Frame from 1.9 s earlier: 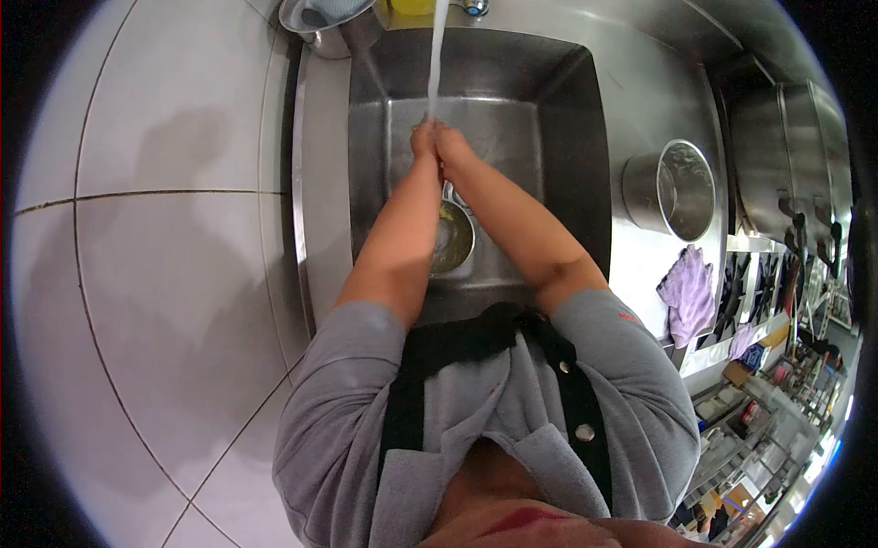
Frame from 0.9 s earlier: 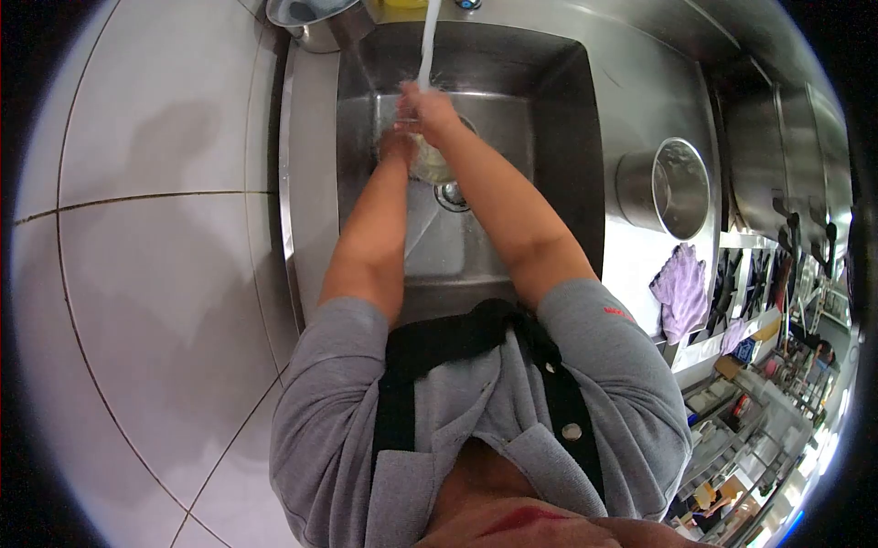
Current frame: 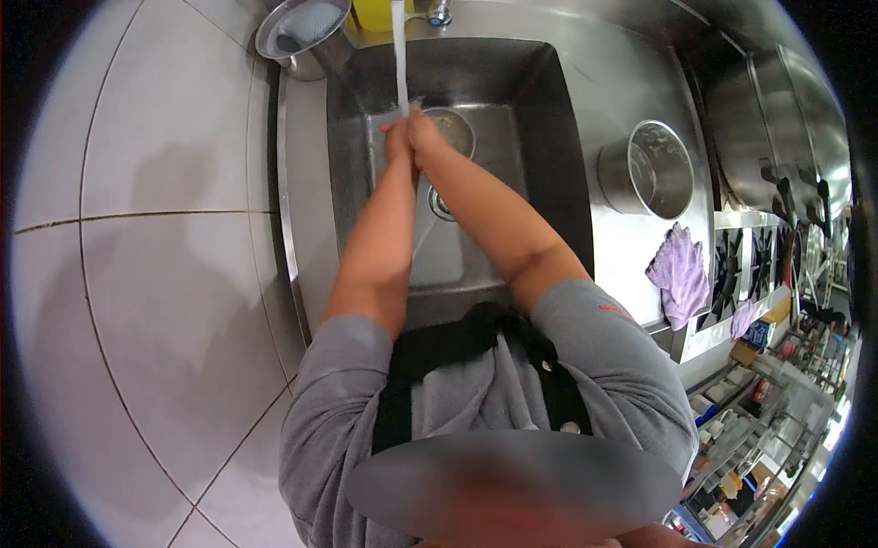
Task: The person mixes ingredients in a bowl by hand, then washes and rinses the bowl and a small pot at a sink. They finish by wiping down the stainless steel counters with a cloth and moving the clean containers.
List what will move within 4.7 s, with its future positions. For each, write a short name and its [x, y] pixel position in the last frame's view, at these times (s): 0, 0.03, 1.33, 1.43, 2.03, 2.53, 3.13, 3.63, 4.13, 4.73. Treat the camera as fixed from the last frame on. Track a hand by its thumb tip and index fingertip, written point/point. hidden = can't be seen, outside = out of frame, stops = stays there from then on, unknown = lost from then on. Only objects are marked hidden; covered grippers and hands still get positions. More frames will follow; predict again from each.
small steel pot: [648, 170] [648, 170] [441, 170] [402, 212] [369, 173] stops
left hand: [399, 105]/[407, 113] [400, 105]/[409, 114] [382, 70]/[390, 83] [385, 70]/[392, 78] [420, 118]/[406, 106] [405, 89]/[411, 99] [378, 86]/[409, 87] [408, 109]/[416, 120] [407, 96]/[431, 98] [400, 117]/[396, 125]
right hand: [408, 110]/[393, 116] [410, 111]/[395, 116] [448, 208]/[441, 216] [420, 239]/[419, 246] [397, 101]/[383, 111] [407, 88]/[384, 99] [402, 86]/[399, 82] [398, 138]/[394, 132] [410, 89]/[399, 104] [407, 123]/[392, 124]

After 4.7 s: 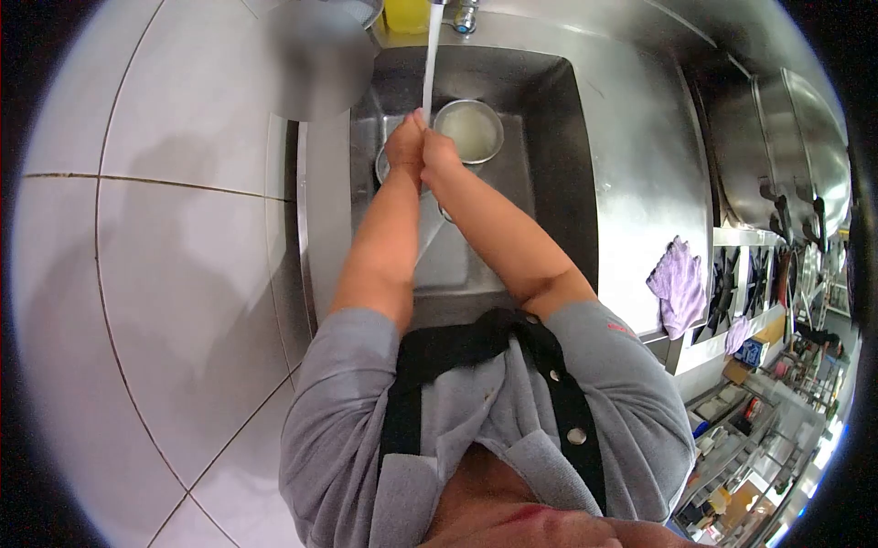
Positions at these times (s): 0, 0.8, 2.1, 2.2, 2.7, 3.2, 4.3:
small steel pot: [392, 164] [392, 164] [359, 155] [372, 151] [371, 161] [407, 161] [433, 163]
dark scouring pad: hidden hidden [319, 21] [318, 23] [323, 17] [432, 132] hidden
left hand: [421, 117]/[415, 125] [425, 103]/[424, 96] [427, 124]/[436, 106] [431, 123]/[441, 104] [417, 140]/[424, 122] [414, 149]/[419, 132] [420, 156]/[434, 144]
right hand: [427, 124]/[413, 123] [433, 83]/[425, 97] [328, 18]/[332, 2] [322, 19]/[322, 8] [331, 13]/outside [435, 133]/[439, 117] [400, 188]/[398, 175]

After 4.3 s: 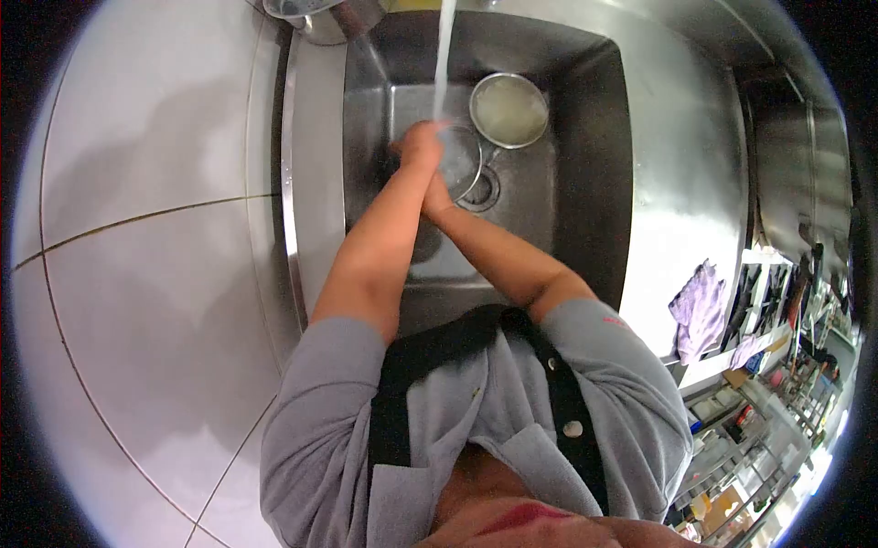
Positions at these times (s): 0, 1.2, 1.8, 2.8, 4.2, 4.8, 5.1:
small steel pot: [444, 164] [446, 173] [427, 164] [425, 166] [478, 140] [469, 127] [435, 149]
dark scouring pad: hidden [461, 158] hidden hidden [504, 78] hidden hidden
left hand: [431, 137]/[448, 123] [443, 143]/[458, 132] [437, 137]/[457, 130] [425, 132]/[421, 122] [441, 104]/[440, 122] [424, 107]/[437, 107] [432, 114]/[436, 115]
right hand: [407, 175]/[405, 159] [462, 188]/[454, 170] [439, 187]/[429, 173] [424, 157]/[423, 160] [498, 88]/[487, 87] [492, 146]/[490, 139] [447, 159]/[460, 126]

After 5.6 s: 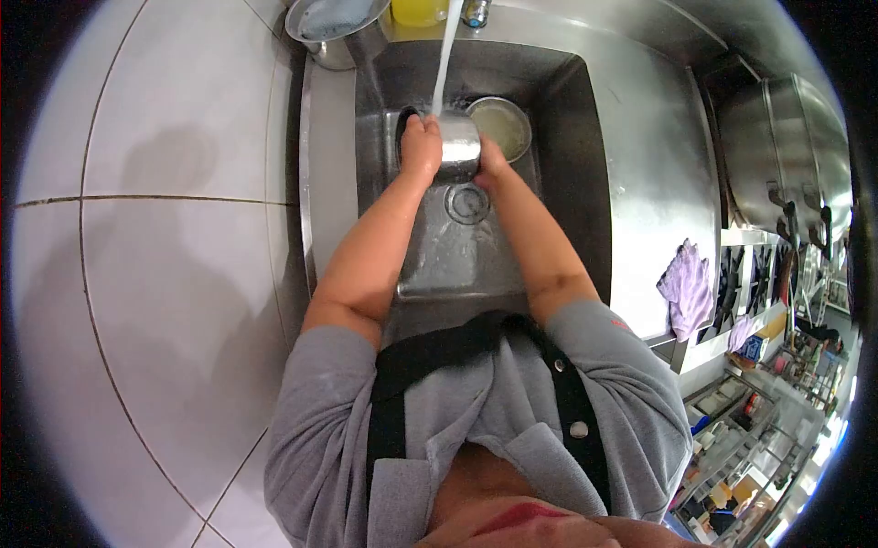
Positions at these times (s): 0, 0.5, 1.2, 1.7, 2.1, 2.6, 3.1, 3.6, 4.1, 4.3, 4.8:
small steel pot: [447, 147] [429, 132] [426, 123] [428, 118] [441, 144] [446, 144] [414, 117] [459, 114] [436, 128] [438, 138] [465, 151]
dark scouring pad: hidden [450, 134] outside stops
left hand: [431, 116]/[426, 124] [442, 128]/[436, 129] [423, 112]/[420, 113] [417, 105]/[415, 110] [426, 106]/[412, 118] [379, 126]/[365, 110] [377, 79]/[340, 67] [425, 106]/[431, 105] [411, 124]/[404, 97] [408, 145]/[405, 109] [434, 127]/[432, 119]
right hand: [472, 127]/[450, 131] [459, 146]/[446, 123] [418, 74]/[413, 74] [436, 88]/[433, 93] [464, 122]/[447, 137] [487, 117]/[483, 126] [429, 108]/[429, 108] [429, 109]/[422, 110] [411, 93]/[399, 104] [446, 96]/[439, 96] [477, 203]/[480, 194]

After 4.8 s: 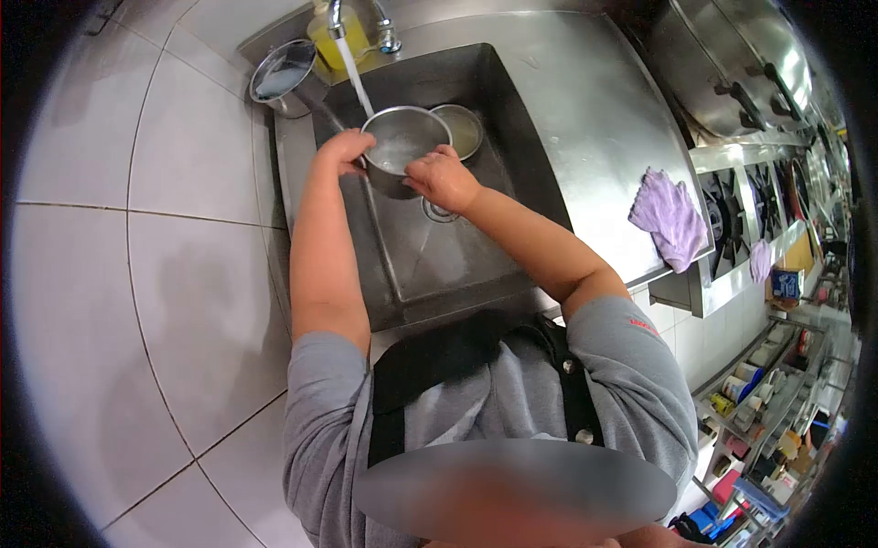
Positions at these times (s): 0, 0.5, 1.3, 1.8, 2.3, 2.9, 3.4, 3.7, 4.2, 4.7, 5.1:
small steel bowl: [457, 132] [457, 132] [457, 132] [457, 132] [450, 134] [407, 140] [388, 167] [394, 159] [396, 149] [393, 136] [397, 137]
small steel pot: [406, 151] [403, 173] [387, 129] [414, 192] [493, 193] [587, 116] stops
dark scouring pad: [292, 62] [292, 62] [292, 62] [292, 62] [292, 62] [292, 62] [292, 62] [292, 62] [345, 111] [399, 164] [400, 172]
left hand: [372, 138]/[372, 133] [365, 94]/[369, 106] [366, 128]/[359, 127] [372, 104]/[375, 101] [433, 150]/[426, 156] [395, 135]/[388, 137] [375, 150]/[374, 143] [369, 163]/[361, 153] [371, 154]/[364, 129] [373, 151]/[364, 129] [369, 147]/[366, 118]
right hand: [411, 182]/[414, 175] [438, 140]/[426, 155] [393, 166]/[392, 162] [431, 153]/[427, 162] [527, 157]/[510, 163] [612, 142]/[602, 131] [500, 123]/[494, 102] [292, 65]/[288, 54] [291, 59]/[293, 46] [403, 169]/[387, 150] [407, 184]/[392, 166]

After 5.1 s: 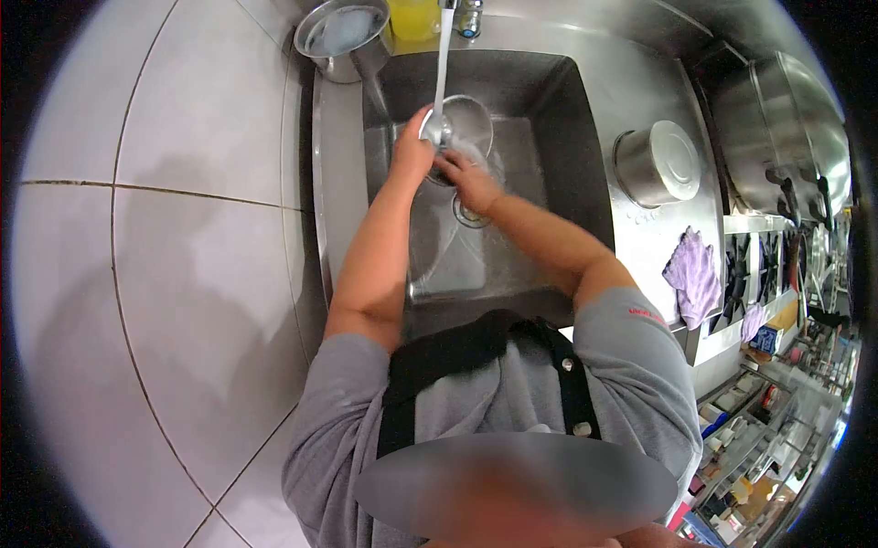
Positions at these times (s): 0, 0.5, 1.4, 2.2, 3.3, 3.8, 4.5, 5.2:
small steel bowl: [457, 134] [455, 146] [457, 163] [467, 158] [445, 157] [449, 145] [455, 136] [465, 148]
dark scouring pad: [443, 169] [439, 184] [455, 141] [444, 188] [433, 127] [429, 138] [435, 166] [450, 169]
left hand: [424, 139]/[428, 105] [426, 143]/[417, 124] [429, 153]/[433, 126] [433, 151]/[446, 121] [429, 154]/[425, 116] [425, 149]/[428, 108] [436, 137]/[426, 107] [436, 146]/[440, 124]
right hand: [454, 187]/[442, 163] [449, 186]/[442, 169] [482, 161]/[452, 153] [468, 202]/[451, 182] [436, 100]/[429, 98] [435, 121]/[421, 123] [441, 160]/[427, 152] [455, 182]/[448, 160]

